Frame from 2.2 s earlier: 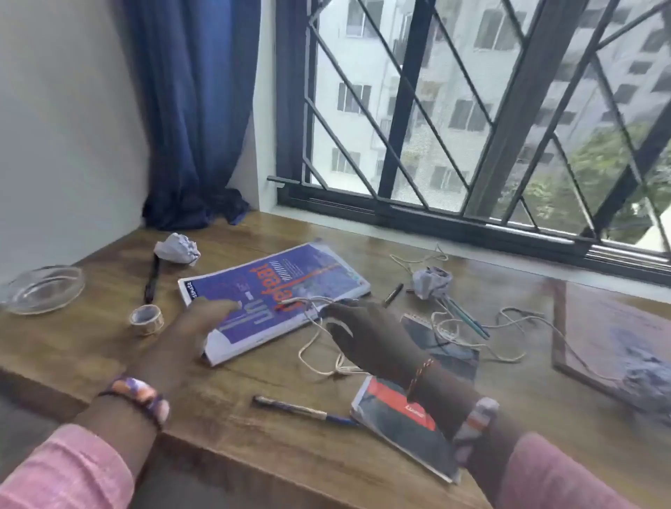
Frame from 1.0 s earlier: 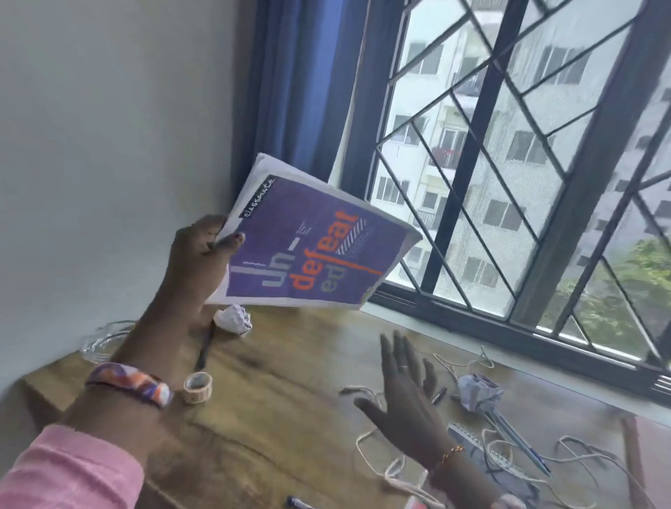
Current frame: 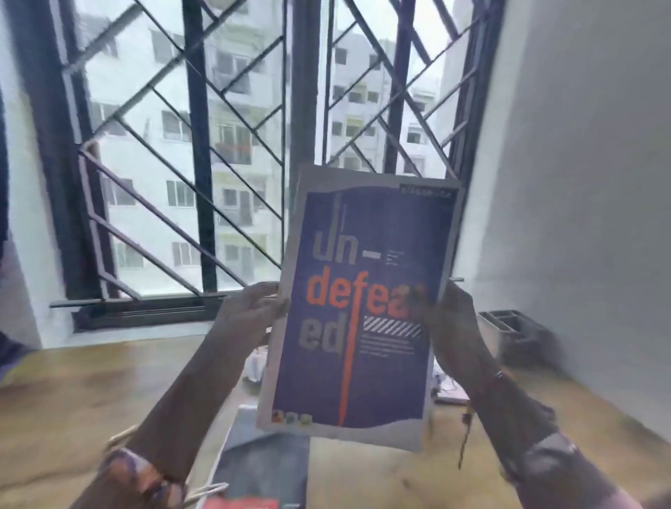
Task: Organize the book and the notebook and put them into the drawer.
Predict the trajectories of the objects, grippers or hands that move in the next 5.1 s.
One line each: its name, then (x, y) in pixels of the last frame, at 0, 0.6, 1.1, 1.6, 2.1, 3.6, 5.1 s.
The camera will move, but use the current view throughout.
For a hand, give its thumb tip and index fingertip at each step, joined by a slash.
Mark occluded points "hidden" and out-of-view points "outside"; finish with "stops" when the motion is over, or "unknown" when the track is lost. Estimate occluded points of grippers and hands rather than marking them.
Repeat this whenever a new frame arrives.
purple 'undefeated' notebook: (360, 307) (595, 455) (461, 495) outside outside (468, 482) (448, 418)
pink practical record book: (395, 345) (395, 345) (395, 345) (395, 345) (398, 352) (298, 358) (310, 357)
white pen with blue cap: hidden hidden (525, 405) (525, 405) (525, 405) (525, 405) (513, 397)
dark blue-grey pen: hidden hidden (541, 425) (541, 425) (541, 425) (541, 425) (484, 389)
left hand: (292, 300)/(287, 287) (517, 434)/(530, 439) (433, 488)/(435, 479) (393, 494)/(362, 495) (486, 398)/(483, 373) (365, 396)/(352, 367) (507, 419)/(491, 400)
right hand: (392, 301)/(392, 281) (611, 403)/(601, 393) (496, 433)/(477, 426) (489, 482)/(468, 464) (496, 465)/(480, 448) (478, 430)/(467, 411) (511, 409)/(491, 393)

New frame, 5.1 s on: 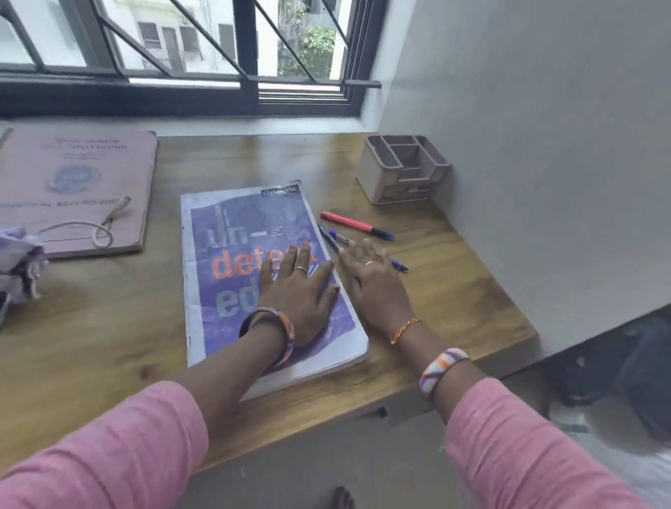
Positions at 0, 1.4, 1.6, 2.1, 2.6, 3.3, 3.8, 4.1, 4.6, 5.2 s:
pink practical record book: (71, 189) (71, 189) (71, 189) (71, 189) (71, 189) (71, 189) (58, 189) (64, 186) (30, 186) outside
red pen with dark cap: (356, 225) (376, 218) (373, 218) (372, 214) (369, 214) (387, 226) stops
white pen with blue cap: (367, 251) (400, 248) (398, 250) (398, 248) (400, 251) (401, 241) stops
dark blue-grey pen: (331, 241) (351, 226) (351, 226) (362, 219) (360, 217) (373, 228) stops
crumpled paper ball: (17, 264) (17, 264) (17, 264) (17, 264) (17, 264) (16, 266) (16, 267) (15, 268) outside outside
white cable: (79, 228) (79, 228) (79, 228) (79, 228) (79, 228) (79, 228) (79, 228) outside outside outside
left hand: (334, 282)/(331, 256) (333, 271)/(324, 247) (335, 275)/(328, 246) (336, 272)/(327, 247) (332, 273)/(327, 246) (46, 210)/(49, 205) (82, 232)/(81, 223) (2, 194)/(12, 207) outside outside
right hand: (350, 268)/(340, 245) (371, 248)/(361, 246) (372, 251)/(367, 249) (375, 250)/(371, 245) (370, 250)/(365, 243) (175, 225)/(160, 216) (143, 217)/(126, 209) (109, 209)/(117, 209) (46, 228)/(69, 222) outside

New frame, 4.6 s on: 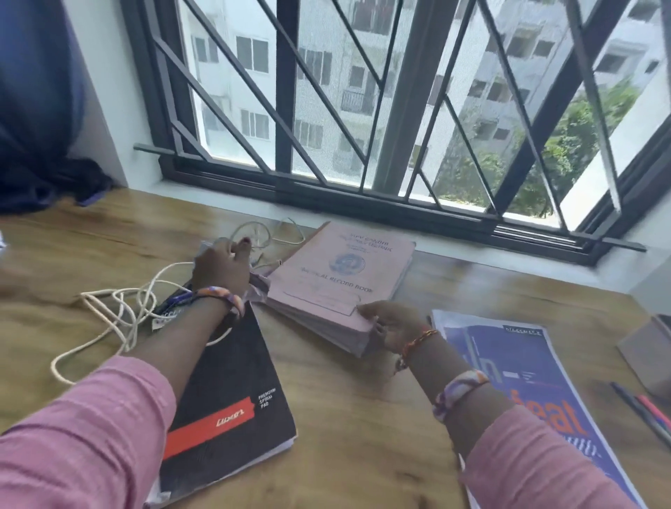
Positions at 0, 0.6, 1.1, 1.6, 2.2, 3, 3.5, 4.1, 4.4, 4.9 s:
pink practical record book: (342, 275) (443, 198) (559, 281) (532, 408) (548, 425) (553, 442) stops
black spiral notepad with red stripe: (220, 394) (220, 394) (220, 394) (220, 394) (220, 394) (216, 388) (251, 381) (497, 374) (524, 365) (490, 375)
crumpled paper ball: (252, 289) (256, 287) (330, 275) stops
white cable: (183, 283) (257, 328) stops
left hand: (245, 237)/(234, 252) (334, 241)/(328, 241) (504, 289)/(518, 285) (490, 418)/(447, 397) (484, 437)/(476, 430) (196, 435)/(164, 417) (222, 413)/(221, 416) (486, 398)/(492, 419) (522, 372)/(526, 368) (493, 369)/(472, 363)
right hand: (351, 315)/(358, 311) (525, 202)/(525, 193) (656, 288)/(637, 290) (606, 432)/(613, 423) (608, 448)/(613, 446) (264, 400)/(276, 398) (292, 375)/(305, 378) (534, 356)/(531, 362) (583, 383)/(595, 393) (566, 418)/(553, 403)

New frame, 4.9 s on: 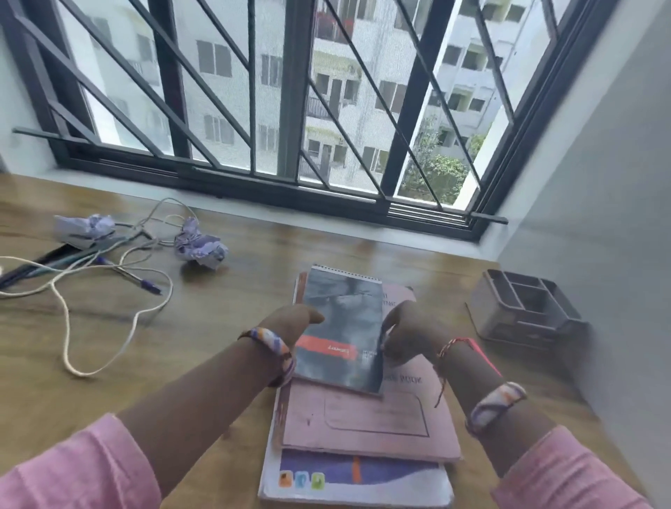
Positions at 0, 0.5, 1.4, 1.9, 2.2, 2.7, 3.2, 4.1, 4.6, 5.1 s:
pink practical record book: (367, 388) (367, 388) (382, 361) (374, 377) (372, 387) (376, 380) stops
left hand: (323, 316)/(317, 315) (333, 330)/(322, 328) (351, 297)/(338, 299) (316, 356)/(318, 349) (316, 398)/(307, 396) outside outside outside unknown
right hand: (384, 354)/(382, 345) (382, 352)/(387, 341) (408, 348)/(408, 341) (417, 381)/(419, 354) (434, 404)/(444, 379) outside outside unknown

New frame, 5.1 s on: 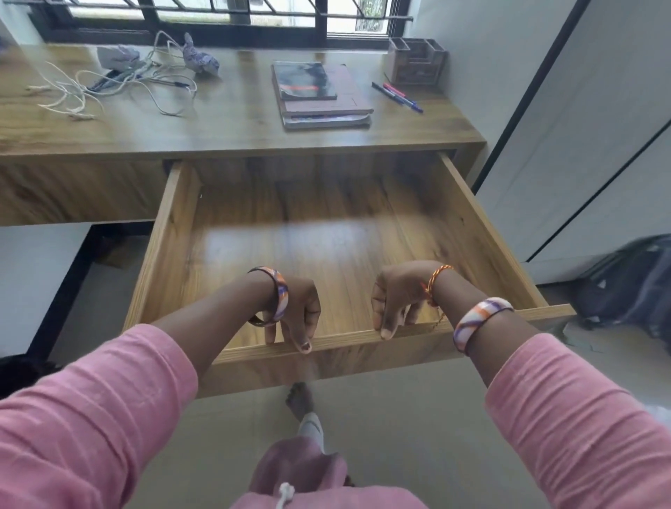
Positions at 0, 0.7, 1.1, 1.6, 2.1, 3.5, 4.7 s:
purple 'undefeated' notebook: (327, 121) (327, 121) (327, 120) (346, 180) (370, 249) (419, 257) (372, 161)
pink practical record book: (330, 97) (330, 97) (330, 96) (345, 153) (371, 208) (397, 238) (401, 212)
black spiral notepad with red stripe: (305, 81) (305, 81) (304, 82) (315, 132) (341, 180) (377, 214) (385, 195)
wooden desk drawer: (341, 357) (329, 287) (329, 287) (329, 287) (329, 287) (329, 287) (334, 350)
left hand: (270, 311)/(279, 308) (289, 137)/(289, 133) (281, 113)/(288, 107) (307, 163)/(301, 177) (331, 198)/(323, 213) (392, 257)/(357, 237) (347, 334)/(323, 327)
right hand: (388, 337)/(380, 329) (348, 156)/(345, 156) (367, 110)/(367, 108) (392, 178)/(387, 165) (418, 248)/(415, 240) (404, 303)/(425, 269) (342, 295)/(352, 306)

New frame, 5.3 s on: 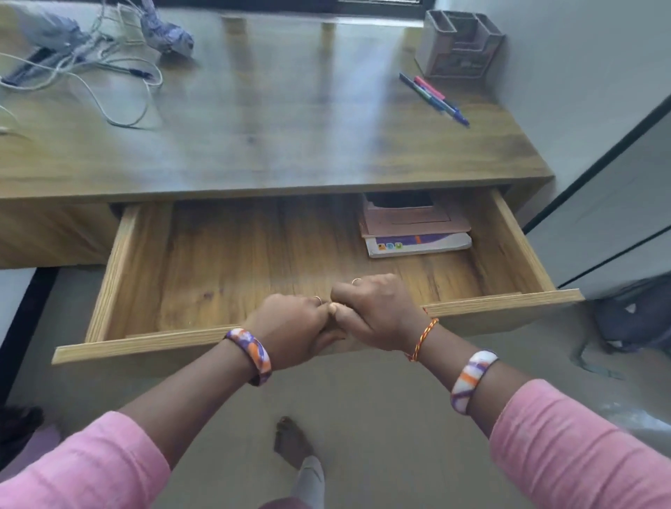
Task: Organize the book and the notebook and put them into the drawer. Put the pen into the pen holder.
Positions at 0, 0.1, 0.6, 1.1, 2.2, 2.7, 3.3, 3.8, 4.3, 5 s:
wooden desk drawer: (330, 336) (324, 310) (313, 255) (303, 216) (398, 199) hidden hidden hidden hidden hidden
red pen with dark cap: (435, 92) (435, 92) (435, 92) (435, 92) (435, 92) (435, 92) (435, 92) (435, 92) (435, 92) (296, 30)
white pen with blue cap: (446, 106) (446, 106) (446, 106) (446, 106) (446, 106) (453, 99) outside (511, 12) (507, 22) (507, 22)
dark blue-grey pen: (420, 91) (420, 91) (420, 91) (420, 91) (420, 91) (421, 109) outside (498, 6) (488, 2) (488, 2)
left hand: (342, 328)/(316, 328) (336, 299)/(319, 299) (331, 245)/(301, 194) (317, 232)/(308, 201) (398, 121)/(400, 109) (415, 89)/(421, 93) outside outside (410, 48)/(414, 40) (279, 54)/(280, 50)
right hand: (333, 302)/(347, 307) (329, 289)/(337, 285) (348, 244)/(331, 174) (346, 205)/(334, 179) (448, 129)/(455, 113) (491, 97)/(476, 98) outside outside (399, 92)/(407, 97) (304, 23)/(296, 24)

